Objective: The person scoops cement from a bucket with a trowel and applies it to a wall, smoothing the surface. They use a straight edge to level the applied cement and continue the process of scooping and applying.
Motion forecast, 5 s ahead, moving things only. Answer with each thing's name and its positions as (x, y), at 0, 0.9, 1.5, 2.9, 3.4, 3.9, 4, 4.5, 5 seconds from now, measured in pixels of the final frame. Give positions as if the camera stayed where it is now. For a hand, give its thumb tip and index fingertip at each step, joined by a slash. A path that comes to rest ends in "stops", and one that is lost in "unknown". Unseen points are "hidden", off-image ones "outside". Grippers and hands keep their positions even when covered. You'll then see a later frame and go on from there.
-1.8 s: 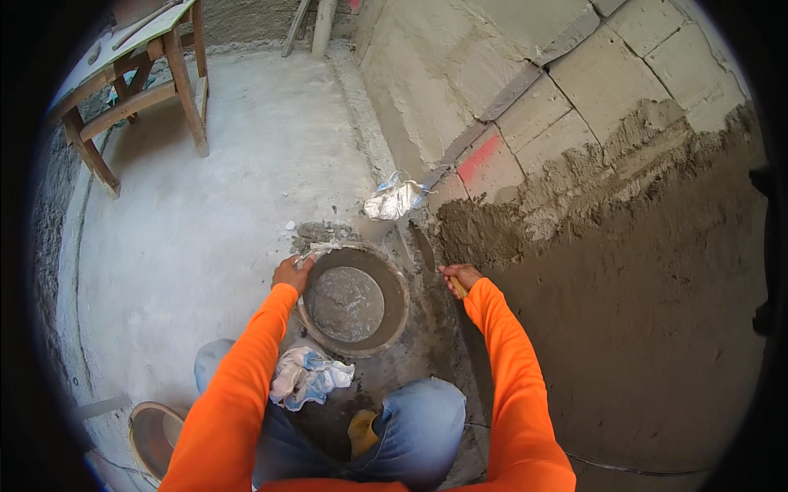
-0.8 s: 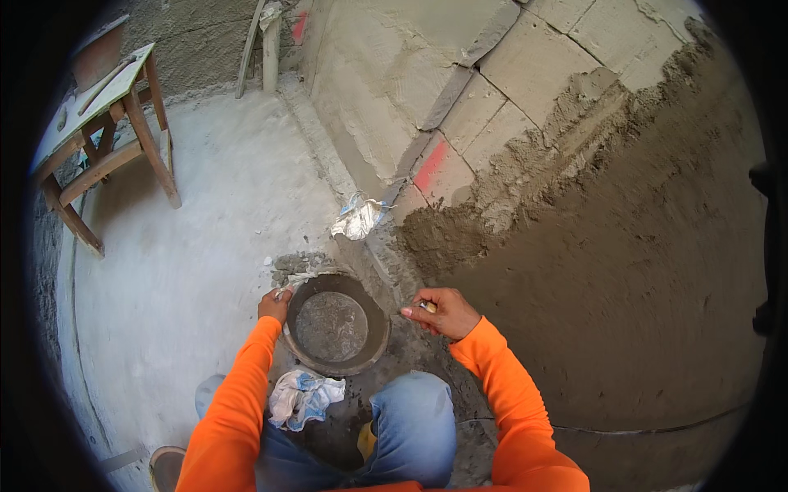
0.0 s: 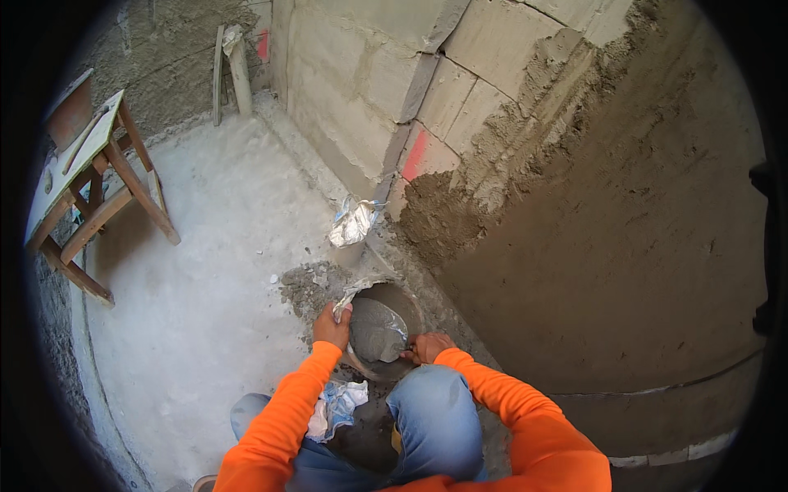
round cement bucket: (379, 327) (356, 325) (378, 329) (361, 330) (361, 326) (369, 328) (362, 326) (354, 326) (368, 328)
pointed trowel with yellow handle: (392, 344) (443, 220) (402, 323) (399, 303) (422, 281) (394, 334) (393, 324) (433, 288) (388, 345)
left hand: (349, 306)/(335, 307) (309, 303)/(293, 304) (339, 302)/(324, 299) (310, 295)/(300, 296) (310, 299)/(301, 298) (327, 296)/(320, 296) (313, 296)/(303, 297) (303, 299)/(290, 299) (325, 302)/(315, 299)
right hand: (405, 352)/(414, 348) (460, 239)/(470, 238) (418, 337)/(429, 329) (424, 319)/(433, 315) (441, 294)/(449, 290) (410, 348)/(421, 342) (414, 339)/(425, 334) (447, 303)/(457, 303) (408, 355)/(418, 350)

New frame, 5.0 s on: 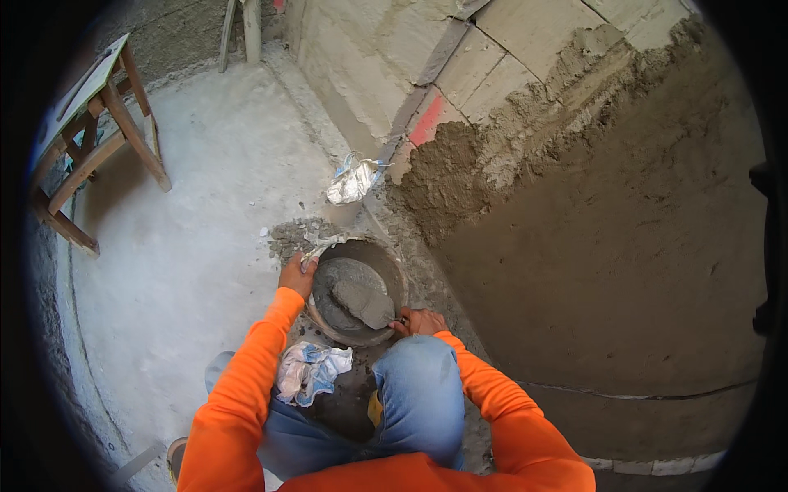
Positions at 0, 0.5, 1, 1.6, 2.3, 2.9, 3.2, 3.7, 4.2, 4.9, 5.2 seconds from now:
round cement bucket: (356, 292) (339, 288) (373, 297) (339, 288) (341, 287) (341, 285) (341, 285) (350, 291) (367, 297) (343, 286) (375, 295)
pointed trowel with yellow handle: (376, 311) (423, 235) (375, 306) (407, 292) (439, 268) (487, 252) (461, 251) (449, 259) (375, 304) (485, 197) (385, 307)
left hand: (315, 260)/(304, 256) (289, 260)/(274, 257) (344, 275)/(329, 264) (289, 262)/(275, 258) (291, 261)/(276, 256) unknown
right hand: (395, 325)/(405, 320) (425, 242)/(429, 253) (383, 320)/(394, 312) (421, 301)/(429, 304) (445, 278)/(455, 275) (497, 271)/(509, 274) (483, 274)/(497, 276) (463, 281)/(476, 280) (389, 320)/(401, 315) (493, 216)/(503, 229) (399, 306)/(409, 309)

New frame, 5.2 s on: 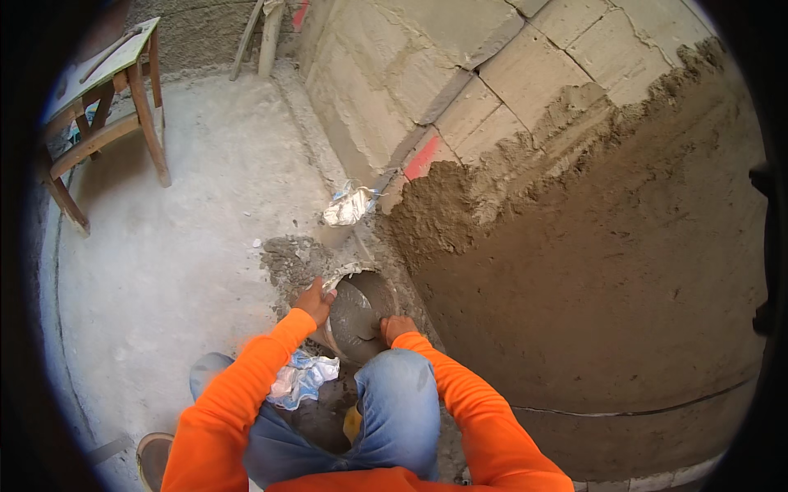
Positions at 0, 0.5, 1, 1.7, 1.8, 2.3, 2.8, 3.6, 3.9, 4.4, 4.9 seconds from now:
round cement bucket: (359, 314) (329, 304) (327, 302) (357, 310) (362, 313) (344, 309) (327, 303) (359, 315) (326, 307) (328, 301) (361, 316)
pointed trowel with yellow handle: (367, 327) (394, 268) (476, 200) (384, 327) (387, 316) (370, 312) (471, 192) (359, 330) (397, 283) (506, 231) (361, 332)
left hand: (333, 293)/(319, 280) (286, 276)/(272, 267) (285, 271)/(269, 263) (329, 287)/(315, 280) (338, 293)/(324, 285) (310, 280)/(299, 269) (283, 274)/(270, 266) (334, 290)/(322, 284) (285, 272)/(270, 265) (284, 269)/(270, 262) (338, 293)/(326, 281)
right hand: (380, 327)/(389, 331) (413, 293)/(429, 287) (473, 211)/(476, 224) (401, 341)/(406, 335) (399, 330)/(405, 324) (381, 327)/(395, 327) (478, 204)/(477, 221) (372, 347)/(382, 346) (411, 307)/(426, 305) (509, 248)/(510, 262) (374, 349)/(385, 348)

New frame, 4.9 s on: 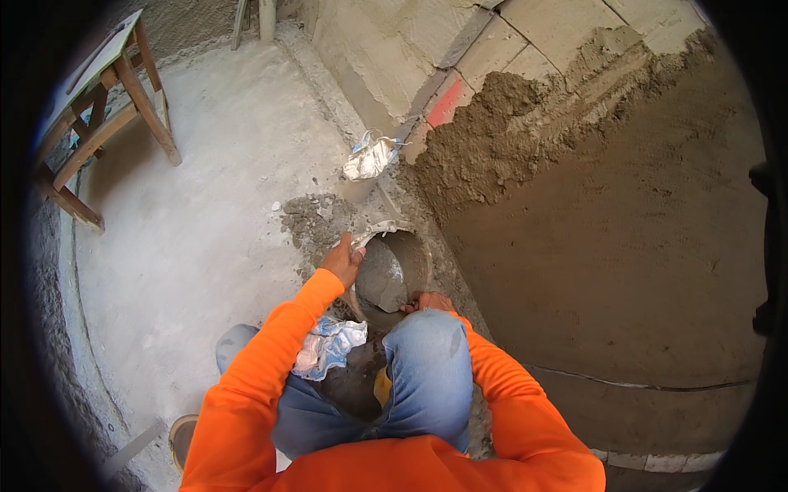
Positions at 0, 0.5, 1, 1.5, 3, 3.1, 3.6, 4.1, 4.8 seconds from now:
round cement bucket: (389, 274) (354, 262) stops
pointed trowel with yellow handle: (390, 290) (457, 217) (499, 212) (558, 197) (471, 181) (473, 177) (478, 177) (553, 143) (495, 124)
left hand: (363, 251)/(351, 239) (306, 237)/(290, 230) (309, 235)/(295, 228) stops
right hand: (404, 308)/(415, 305) (480, 238)/(488, 242) (514, 227)/(526, 227) (565, 220)/(584, 222) (483, 210)/(485, 221) (487, 199)/(488, 212) (489, 185)/(502, 193) (562, 161)/(578, 163) (502, 144)/(514, 155)

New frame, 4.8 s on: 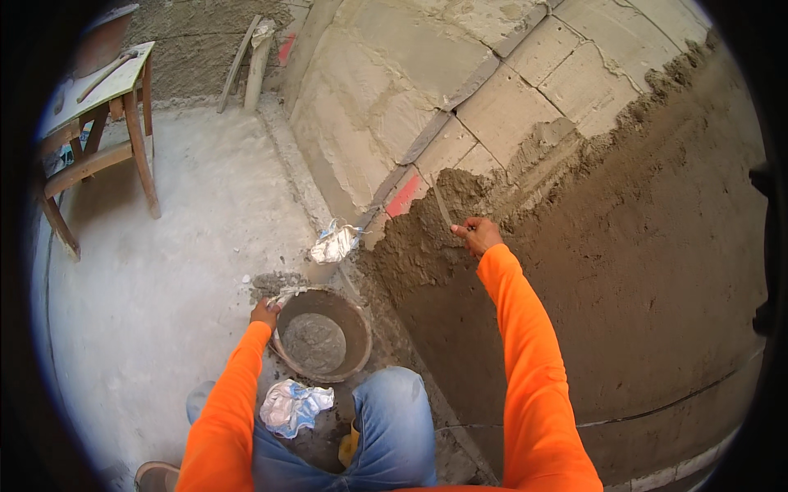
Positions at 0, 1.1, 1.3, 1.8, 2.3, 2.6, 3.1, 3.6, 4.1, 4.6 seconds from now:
round cement bucket: (320, 333) (319, 335) (319, 335) (346, 346) (348, 344) (321, 338) (322, 336) (323, 336) (320, 336) (316, 336)
pointed trowel with yellow handle: (446, 215) (412, 226) (420, 232) (342, 345) (347, 357) (360, 321) (456, 202) (469, 204) (416, 208) (345, 327)
left hand: (280, 305)/(265, 299) (278, 304)/(264, 298) (277, 305)/(263, 299) (316, 317)/(304, 305) (319, 319)/(307, 308) (280, 309)/(264, 302) (282, 309)/(268, 303) (282, 307)/(268, 300) (280, 307)/(266, 301) (274, 304)/(260, 299)
right hand: (452, 233)/(461, 241) (431, 240)/(437, 247) (421, 249)/(430, 255) (366, 353)/(368, 353) (361, 374)/(371, 376) (378, 338)/(392, 337) (454, 221)/(461, 229) (480, 215)/(490, 221) (440, 225)/(444, 235) (364, 327)/(375, 327)

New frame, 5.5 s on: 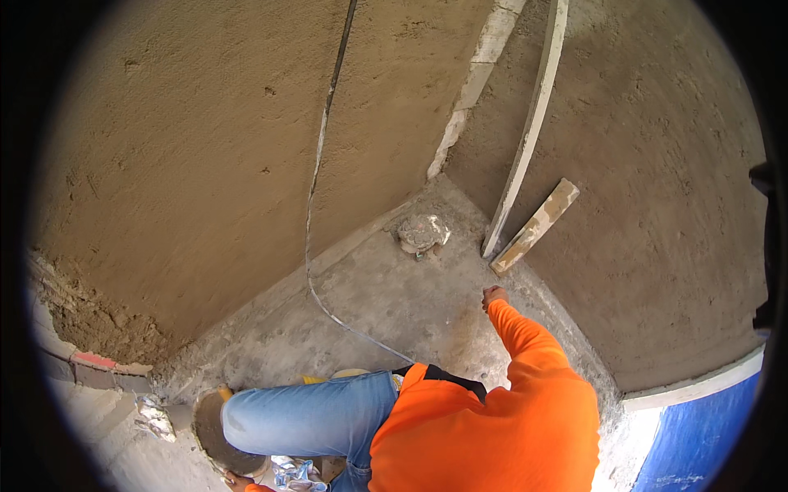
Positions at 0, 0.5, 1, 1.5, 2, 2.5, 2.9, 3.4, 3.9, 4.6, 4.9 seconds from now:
round cement bucket: (227, 435) (228, 418) (188, 436) (193, 476) outside outside (218, 465) (208, 441) stops
wooden plastering float: (536, 226) (536, 229) (493, 236) (380, 255) (142, 294) (308, 330) (407, 331) stops
long straight edge bar: (536, 123) (536, 123) (536, 123) (536, 123) (536, 123) (536, 123) (536, 123) (549, 76) (550, 72) (480, 33) (143, 174)
left hand: (219, 466)/(222, 475) (221, 469)/(227, 477) (239, 471)/(242, 481) (238, 468)/(245, 478) (238, 462)/(241, 474) (237, 461)/(240, 473) (233, 466)/(235, 479) (239, 472)/(241, 485) (240, 466)/(241, 481) (158, 460)/(144, 459) unknown
right hand: (485, 288)/(486, 293) (513, 248)/(529, 236) (511, 248)/(523, 234) (478, 270)/(480, 249) (222, 273)/(217, 250) (334, 325)/(328, 309) (406, 299)/(405, 285) (531, 105)/(553, 105) (539, 110)/(548, 112) (483, 111)/(475, 90) (205, 219)/(177, 181)

